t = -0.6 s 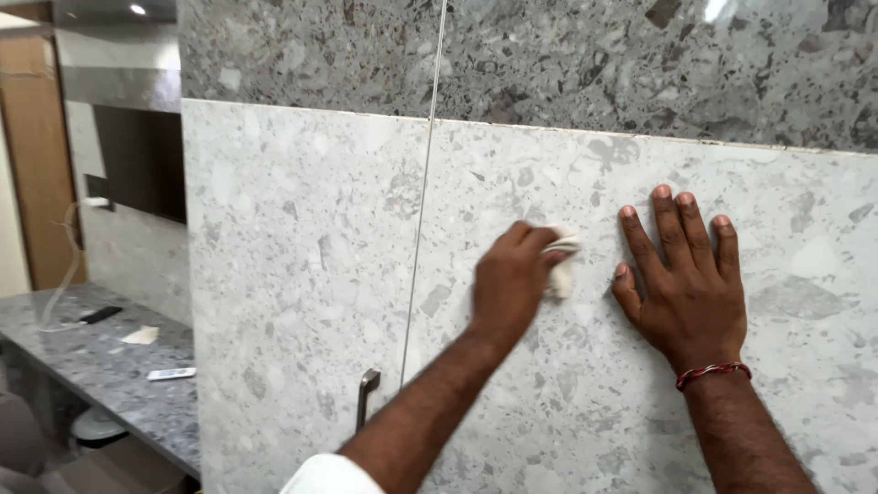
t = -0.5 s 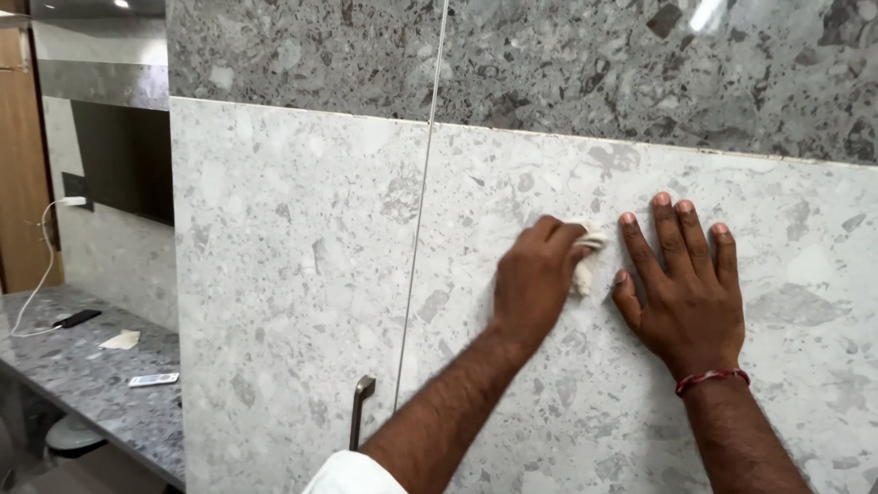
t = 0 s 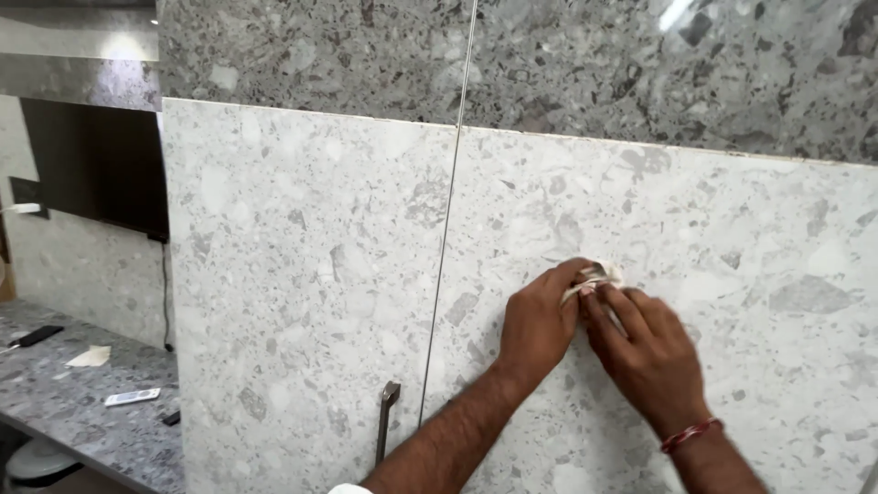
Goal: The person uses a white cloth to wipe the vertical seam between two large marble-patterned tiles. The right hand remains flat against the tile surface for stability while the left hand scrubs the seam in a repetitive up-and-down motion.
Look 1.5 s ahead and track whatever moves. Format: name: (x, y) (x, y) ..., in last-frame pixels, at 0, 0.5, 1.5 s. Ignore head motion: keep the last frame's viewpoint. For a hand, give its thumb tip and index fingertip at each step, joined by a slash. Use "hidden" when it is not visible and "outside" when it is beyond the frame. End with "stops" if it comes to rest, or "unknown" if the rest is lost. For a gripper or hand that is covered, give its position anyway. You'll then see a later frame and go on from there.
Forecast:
white cloth: (598, 281) (623, 287) (589, 383)
right hand: (596, 321)/(591, 287) (640, 302)/(642, 283) (624, 401)/(604, 371)

